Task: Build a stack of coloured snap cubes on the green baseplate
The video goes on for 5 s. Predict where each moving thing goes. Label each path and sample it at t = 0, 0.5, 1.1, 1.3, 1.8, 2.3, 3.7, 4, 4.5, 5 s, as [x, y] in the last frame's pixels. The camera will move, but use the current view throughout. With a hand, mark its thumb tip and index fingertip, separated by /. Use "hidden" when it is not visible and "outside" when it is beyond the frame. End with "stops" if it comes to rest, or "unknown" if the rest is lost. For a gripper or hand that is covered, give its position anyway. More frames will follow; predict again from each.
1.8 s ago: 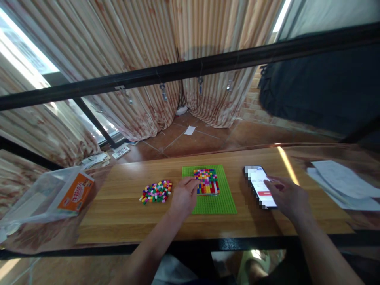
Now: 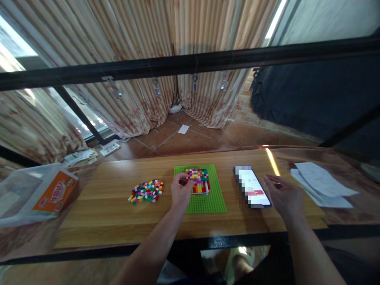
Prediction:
small snap cube: hidden hidden hidden hidden [187, 184] [193, 176] hidden hidden hidden hidden
small snap cube: hidden hidden hidden hidden hidden hidden hidden hidden [148, 190] [196, 174]
left hand: [191, 182]/[188, 176] [172, 199]/[172, 193] [154, 204]/[157, 201] [155, 202]/[158, 201] [185, 188]/[190, 188] [195, 183]/[197, 188] [138, 200]/[144, 194] [141, 198]/[144, 196] [150, 191]/[150, 192] [197, 182]/[199, 185]

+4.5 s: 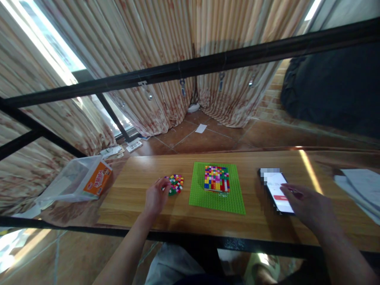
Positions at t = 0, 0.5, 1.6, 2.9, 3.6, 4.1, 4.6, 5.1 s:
small snap cube: [170, 184] [217, 172] [216, 173] hidden hidden hidden hidden hidden
left hand: [171, 185]/[172, 186] [217, 180]/[220, 183] [214, 178]/[218, 180] [167, 195]/[172, 190] [200, 186]/[205, 190] [196, 179]/[199, 176] [217, 180]/[218, 182] [218, 178]/[218, 180]
right hand: [282, 189]/[282, 189] [284, 188]/[283, 187] [293, 186]/[293, 186] [289, 190]/[290, 190] [276, 188]/[274, 187] [268, 188]/[265, 186] stops

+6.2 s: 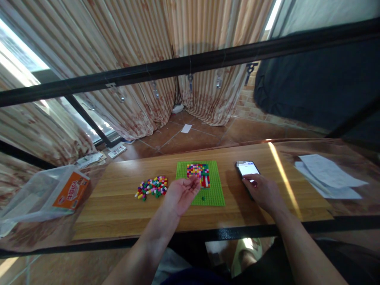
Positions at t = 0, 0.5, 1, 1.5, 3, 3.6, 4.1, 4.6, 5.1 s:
green snap cube: [203, 199] [203, 199] [203, 185] [203, 173] hidden hidden hidden hidden hidden
red snap cube: hidden hidden hidden hidden hidden [170, 184] [170, 184] [206, 175] [207, 173]
left hand: [191, 182]/[193, 175] [177, 196]/[177, 191] [154, 191]/[146, 180] [171, 188]/[170, 178] [168, 192]/[171, 181] [165, 191]/[168, 179] stops
right hand: [245, 179]/[243, 179] [225, 199]/[221, 196] [214, 207]/[211, 208] [208, 178]/[205, 178] [177, 186]/[172, 185] [174, 188]/[170, 185] [174, 185]/[169, 185] [207, 177]/[205, 171] [206, 174]/[206, 170]

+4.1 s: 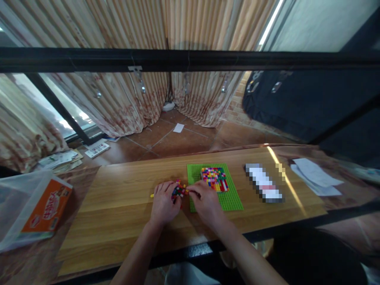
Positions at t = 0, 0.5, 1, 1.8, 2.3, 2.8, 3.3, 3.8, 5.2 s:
red snap cube: [188, 190] [221, 179] [223, 177] [212, 178] hidden hidden hidden hidden hidden
yellow snap cube: hidden hidden hidden hidden hidden [194, 191] [223, 178] [222, 179] hidden
right hand: [193, 191]/[186, 191] [223, 181]/[220, 174] [223, 178]/[221, 173] [212, 182]/[208, 178] [189, 193]/[185, 193] [197, 192]/[193, 191] [224, 180]/[221, 178] [224, 180]/[221, 179] [187, 191]/[187, 194]

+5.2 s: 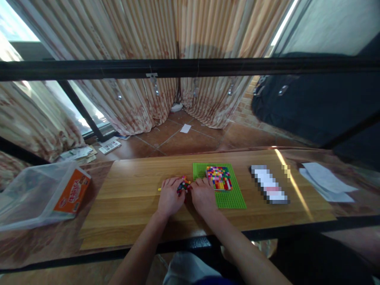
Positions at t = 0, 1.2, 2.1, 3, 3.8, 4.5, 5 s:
yellow snap cube: hidden hidden hidden [222, 183] [230, 178] hidden hidden
left hand: [182, 191]/[185, 181] [183, 189]/[185, 182] [183, 191]/[186, 182] [182, 186]/[185, 182] [181, 186]/[183, 183] [182, 187]/[184, 184] [177, 185]/[180, 183]
right hand: [192, 187]/[192, 189] [230, 178]/[228, 175] [203, 182]/[198, 181] [223, 184]/[221, 182] [232, 178]/[229, 177] [230, 175]/[229, 169] [189, 180]/[181, 181]

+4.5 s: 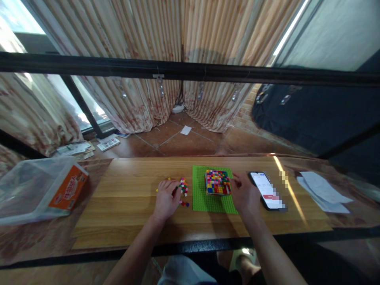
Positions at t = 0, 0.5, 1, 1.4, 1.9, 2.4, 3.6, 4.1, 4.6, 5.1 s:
purple snap cube: hidden hidden [187, 182] [190, 197] [213, 183] [209, 182] hidden hidden hidden hidden
orange snap cube: hidden hidden hidden hidden [195, 208] [195, 208] [194, 207] [194, 204] [195, 205] [213, 183]
left hand: [180, 188]/[183, 185] [176, 186]/[179, 184] [180, 188]/[180, 182] [193, 197]/[194, 198] [193, 207]/[194, 207] [193, 210]/[195, 209] [194, 207]/[193, 206] [193, 206]/[192, 203] [194, 208]/[195, 206] [194, 208]/[195, 206]
right hand: [230, 179]/[229, 173] [188, 182]/[180, 182] [189, 184]/[185, 184] [193, 201]/[187, 198] [215, 186]/[211, 185] [210, 183]/[208, 185] [210, 184]/[206, 188] [208, 196]/[204, 193] [198, 206]/[194, 206] [217, 185]/[212, 186]

